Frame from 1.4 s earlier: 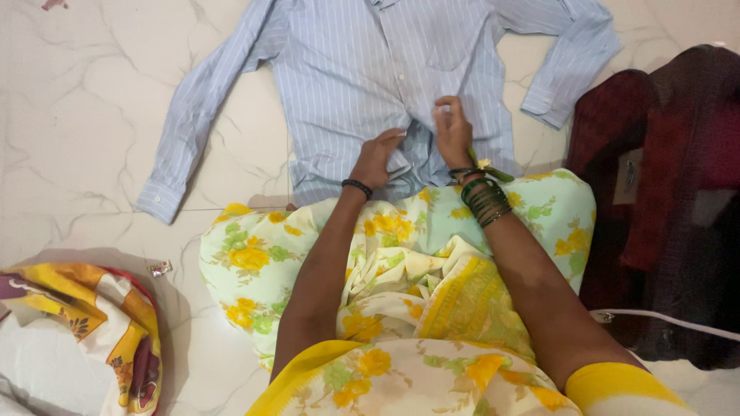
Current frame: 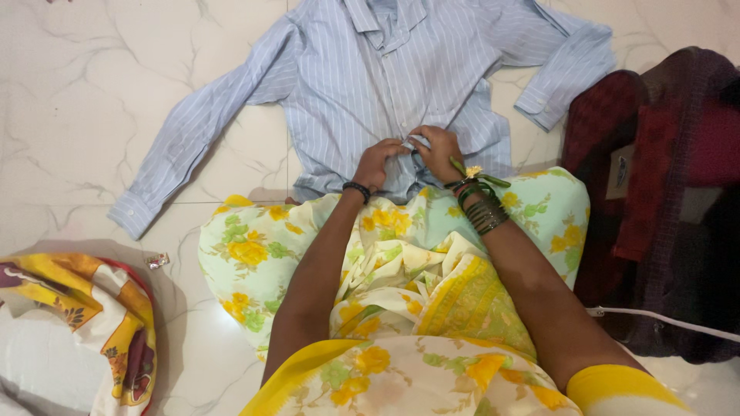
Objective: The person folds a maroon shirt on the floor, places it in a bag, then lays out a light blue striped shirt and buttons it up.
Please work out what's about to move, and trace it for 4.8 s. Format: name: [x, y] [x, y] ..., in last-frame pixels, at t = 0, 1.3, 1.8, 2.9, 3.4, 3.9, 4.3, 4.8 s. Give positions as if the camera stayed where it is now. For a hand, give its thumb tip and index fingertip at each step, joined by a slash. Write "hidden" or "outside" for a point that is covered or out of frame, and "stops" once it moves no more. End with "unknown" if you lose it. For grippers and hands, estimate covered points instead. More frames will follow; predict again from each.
light blue striped shirt: [395, 95] [397, 96] [396, 96] [396, 95] [397, 95] [399, 103] [397, 106] [394, 111]
left hand: [386, 166]/[405, 151] [386, 173]/[409, 148] [389, 169]/[409, 149] [388, 165]/[405, 144] [386, 169]/[404, 151] [388, 181]/[409, 169] [386, 174]/[405, 158] [384, 170]/[401, 161]
right hand: [412, 141]/[414, 134] [411, 140]/[412, 136] [413, 136]/[412, 137] [412, 137]/[413, 137] [450, 109]/[452, 106] [421, 134]/[419, 127] [411, 151]/[409, 140] [412, 146]/[413, 139]

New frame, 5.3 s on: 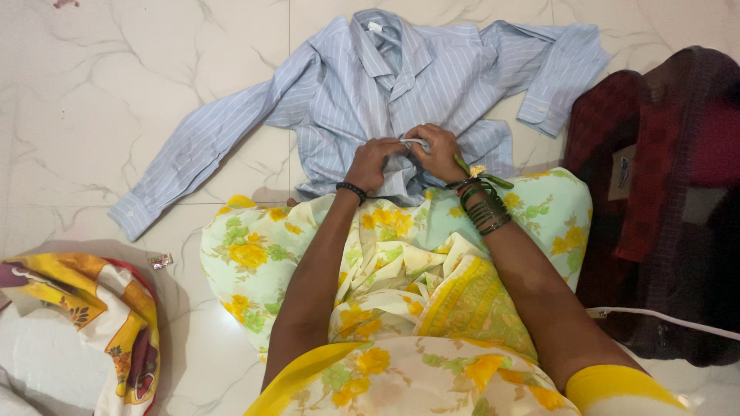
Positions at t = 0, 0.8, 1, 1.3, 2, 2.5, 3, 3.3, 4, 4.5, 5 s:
light blue striped shirt: [395, 113] [395, 114] [395, 113] [395, 112] [396, 111] [396, 112] [396, 112] [404, 112] [398, 129] [400, 138] [412, 128]
left hand: [383, 166]/[403, 150] [387, 166]/[404, 145] [386, 169]/[407, 144] [395, 172]/[407, 157] [386, 167]/[407, 144] [388, 169]/[409, 147] [379, 170]/[393, 160] [377, 166]/[393, 157] [293, 123]/[311, 108] [271, 126]/[288, 109] [216, 155]/[253, 129]
right hand: [411, 146]/[409, 139] [410, 144]/[410, 140] [409, 143]/[410, 141] [407, 146]/[406, 138] [408, 140]/[408, 137] [411, 139]/[410, 138] [463, 113]/[462, 111] [509, 98]/[507, 95] [449, 80]/[450, 75] [441, 67]/[448, 51] [551, 106]/[533, 99]

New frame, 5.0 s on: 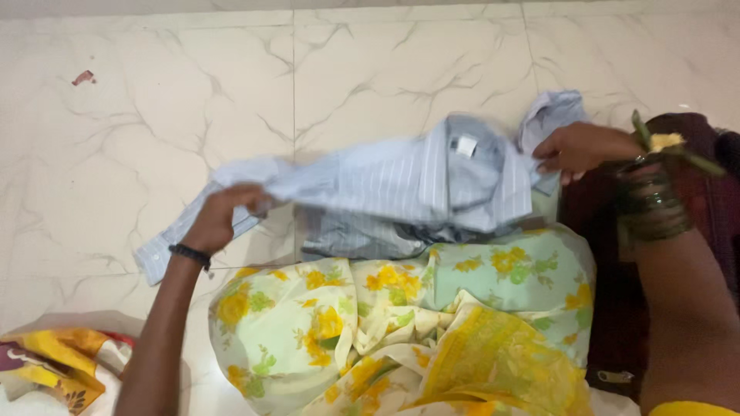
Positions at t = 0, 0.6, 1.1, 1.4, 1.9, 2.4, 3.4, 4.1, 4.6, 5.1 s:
light blue striped shirt: [410, 191] [404, 133] [406, 140] [404, 137] [396, 117] [391, 111] [404, 135] [403, 136] [405, 135] [407, 141]
left hand: [230, 221]/[265, 196] [265, 138]/[282, 98] [348, 224]/[371, 202] [338, 218]/[361, 195] [328, 186]/[351, 160] [326, 179]/[346, 157] [390, 247]/[403, 232] [393, 247]/[408, 222] [393, 241]/[402, 233] [408, 260]/[427, 248]
right hand: [536, 167]/[520, 161] [464, 101]/[476, 63] [442, 215]/[451, 178] [429, 212]/[439, 172] [415, 183]/[424, 142] [426, 165]/[429, 135] [441, 214]/[445, 198] [438, 203]/[432, 190] [435, 227]/[447, 227] [431, 225]/[441, 214]

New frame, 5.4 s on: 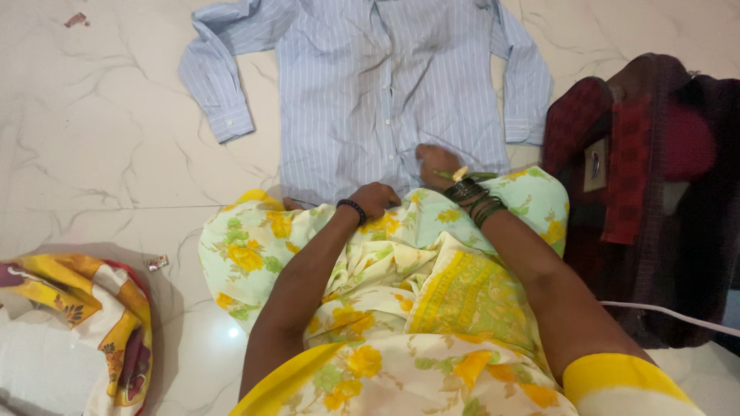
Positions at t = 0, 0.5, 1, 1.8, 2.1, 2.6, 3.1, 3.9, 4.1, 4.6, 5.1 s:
light blue striped shirt: [387, 83] [386, 88] [377, 91] [380, 92] [381, 94] stops
left hand: [379, 210]/[397, 204] [375, 191]/[393, 183] [370, 183]/[375, 184] [369, 189]/[379, 184] [368, 190]/[380, 185] [368, 190]/[382, 186] [365, 191]/[381, 186] [359, 188]/[374, 184] [364, 187]/[376, 184] [367, 195]/[381, 195] [366, 197]/[381, 195]
right hand: [423, 164]/[419, 156] [399, 166]/[404, 150] [406, 154]/[405, 148] [395, 164]/[399, 158] [396, 160]/[400, 156] [391, 159]/[392, 154] [392, 158]/[392, 159] [385, 166]/[388, 162] stops

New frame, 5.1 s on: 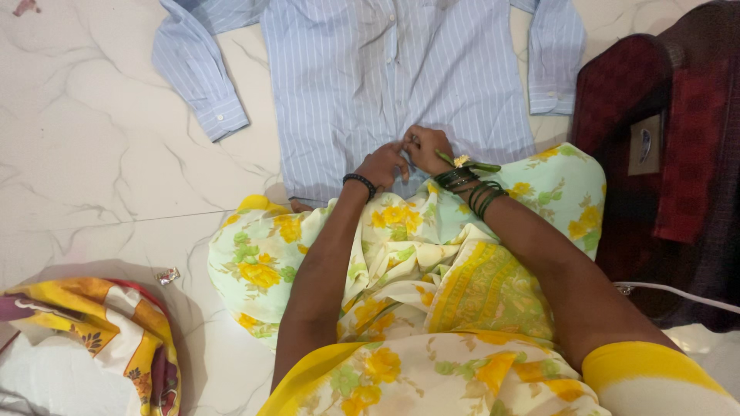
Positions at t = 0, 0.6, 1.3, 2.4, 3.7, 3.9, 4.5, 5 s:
left hand: [386, 181]/[403, 178] [391, 177]/[392, 174] [390, 182]/[395, 180] [391, 183]/[394, 181] [360, 165]/[365, 163] [368, 182]/[368, 179] [389, 181]/[394, 180] [388, 181]/[392, 181]
right hand: [407, 144]/[408, 139] [413, 137]/[415, 134] [407, 146]/[409, 141] [409, 144]/[408, 143] [410, 143]/[414, 140] [411, 156]/[417, 154] [418, 146]/[418, 137] [411, 148]/[416, 143]

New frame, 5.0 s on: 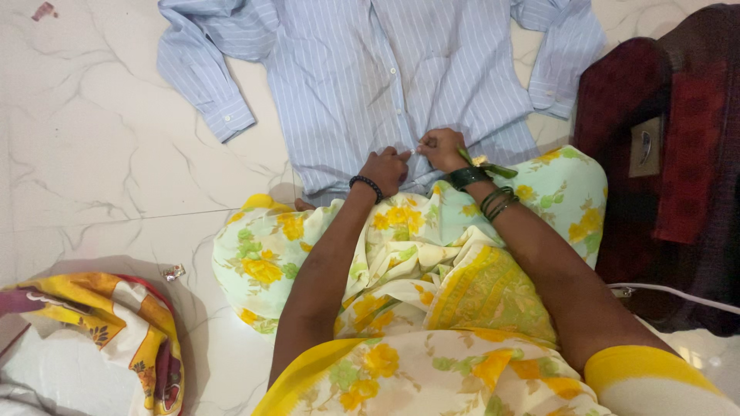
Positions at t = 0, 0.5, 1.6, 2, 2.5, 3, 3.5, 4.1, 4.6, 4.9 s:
left hand: [394, 183]/[399, 183] [394, 183]/[398, 183] [393, 182]/[397, 183] [396, 179]/[400, 179] [394, 179]/[399, 181] [393, 180]/[407, 175] [405, 178]/[411, 175] [389, 179]/[409, 170] stops

